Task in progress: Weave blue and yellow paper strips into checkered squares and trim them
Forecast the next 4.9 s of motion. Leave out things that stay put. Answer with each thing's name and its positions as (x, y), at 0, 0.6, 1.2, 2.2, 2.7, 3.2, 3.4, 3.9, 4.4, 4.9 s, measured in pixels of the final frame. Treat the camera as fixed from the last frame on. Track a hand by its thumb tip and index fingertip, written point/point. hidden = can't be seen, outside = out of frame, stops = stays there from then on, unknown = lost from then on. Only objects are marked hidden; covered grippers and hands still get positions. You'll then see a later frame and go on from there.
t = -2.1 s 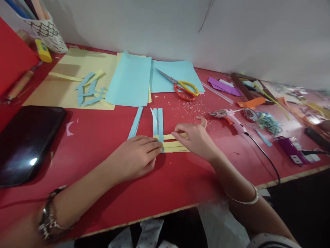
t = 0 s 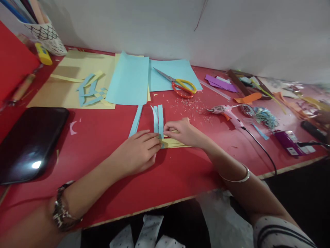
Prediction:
left hand: (155, 150)/(160, 147) (155, 150)/(159, 148) (155, 150)/(161, 146) (157, 150)/(161, 147) (153, 143)/(159, 132) (154, 146)/(154, 147) stops
right hand: (163, 132)/(166, 137) (164, 134)/(168, 139) (175, 132)/(185, 138) (180, 138)/(180, 135) (171, 143)/(170, 140) (155, 150)/(158, 137) (155, 149)/(159, 138) (156, 147)/(159, 139) (162, 144)/(165, 144) (161, 149)/(164, 144)

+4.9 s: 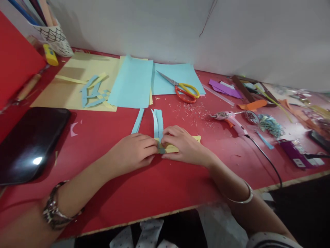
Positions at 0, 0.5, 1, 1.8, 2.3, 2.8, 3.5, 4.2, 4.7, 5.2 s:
left hand: (152, 152)/(153, 154) (152, 152)/(152, 156) (152, 153)/(153, 156) (154, 161)/(158, 156) (155, 165)/(157, 157) (155, 158)/(155, 154) (154, 161)/(154, 156) (154, 163)/(158, 153) (153, 162)/(160, 153) (153, 162)/(162, 153)
right hand: (161, 155)/(164, 150) (161, 154)/(161, 145) (161, 152)/(160, 146) (163, 150)/(157, 140) (163, 151)/(156, 141) (160, 152)/(157, 145) (160, 150)/(158, 145) (166, 142)/(160, 142) (174, 145)/(170, 140) (179, 138)/(181, 143)

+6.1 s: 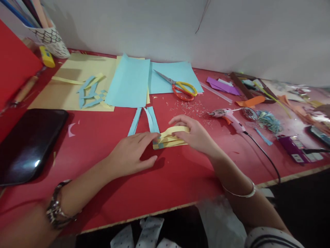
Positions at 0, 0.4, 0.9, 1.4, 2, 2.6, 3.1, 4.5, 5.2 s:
left hand: (153, 153)/(158, 139) (163, 144)/(157, 132) (158, 129)/(159, 134) (157, 127)/(160, 133) (157, 126)/(161, 128) (162, 135)/(160, 133) (158, 126)/(162, 132) (161, 131)/(164, 132) (161, 135)/(161, 140)
right hand: (176, 133)/(170, 127) (163, 134)/(163, 141) (169, 128)/(162, 129) (180, 131)/(179, 133) (174, 124)/(174, 120) (164, 132)/(160, 123) (174, 142)/(170, 135) (172, 132)/(170, 125) (179, 123)/(174, 118)

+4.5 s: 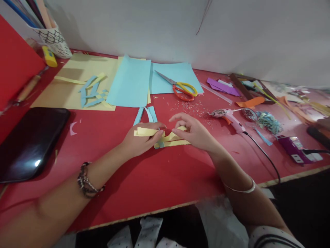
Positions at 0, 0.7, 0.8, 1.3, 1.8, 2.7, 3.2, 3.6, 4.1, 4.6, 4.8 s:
blue and yellow paper strip weave: (163, 138) (163, 138) (162, 138) (163, 138) (162, 138) (161, 138) (161, 138) (161, 138) (159, 135) stops
left hand: (162, 130)/(165, 131) (161, 134)/(161, 139) (162, 130)/(162, 138) (160, 127)/(162, 132) (159, 128)/(162, 132) (160, 128)/(162, 132) (159, 128)/(162, 133) (163, 130)/(162, 135) (163, 133)/(159, 141) (160, 132)/(161, 139) (160, 131)/(163, 131)
right hand: (172, 131)/(170, 124) (180, 122)/(174, 117) (186, 125)/(183, 122) (185, 140)/(192, 125) (190, 141)/(181, 135) (188, 133)/(190, 127) (173, 142)/(170, 136) (169, 138)/(166, 132) (165, 140)/(158, 131) (164, 144)/(153, 128) (172, 139)/(163, 124)

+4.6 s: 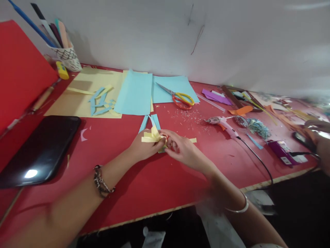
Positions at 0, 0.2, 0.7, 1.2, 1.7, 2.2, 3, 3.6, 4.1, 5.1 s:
long blue paper strip: (143, 124) (143, 124) (143, 124) (143, 124) (143, 124) (143, 124) (140, 96) (173, 121) (198, 126) (180, 175)
left hand: (164, 138)/(163, 144) (163, 136)/(166, 137) (162, 131)/(166, 135) (163, 131)/(166, 135) (164, 134)/(166, 137) (164, 137)/(165, 140) (164, 137)/(165, 140) (162, 134)/(165, 138) (163, 134)/(165, 138) (164, 133)/(165, 143)
right hand: (167, 148)/(158, 133) (175, 143)/(166, 130) (178, 138)/(171, 128) (178, 138)/(172, 130) (179, 135)/(172, 134) (168, 117)/(159, 119) (157, 104)/(154, 107) (179, 134)/(172, 139) (180, 140)/(171, 141) (174, 164)/(166, 164)

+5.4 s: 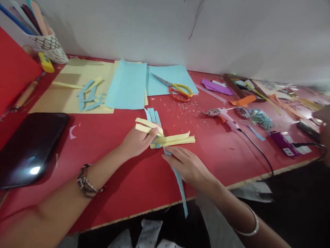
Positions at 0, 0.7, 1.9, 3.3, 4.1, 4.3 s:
long blue paper strip: (176, 172) (175, 172) (171, 168) (170, 165) stops
left hand: (158, 127)/(162, 136) (163, 139)/(164, 120) (153, 133)/(161, 133) (162, 146)/(157, 148) (160, 138)/(153, 148) (160, 137)/(154, 146)
right hand: (170, 160)/(163, 161) (173, 159)/(164, 160) (176, 159)/(163, 157) (184, 138)/(180, 139) (178, 137)/(175, 136) (177, 138)/(173, 137)

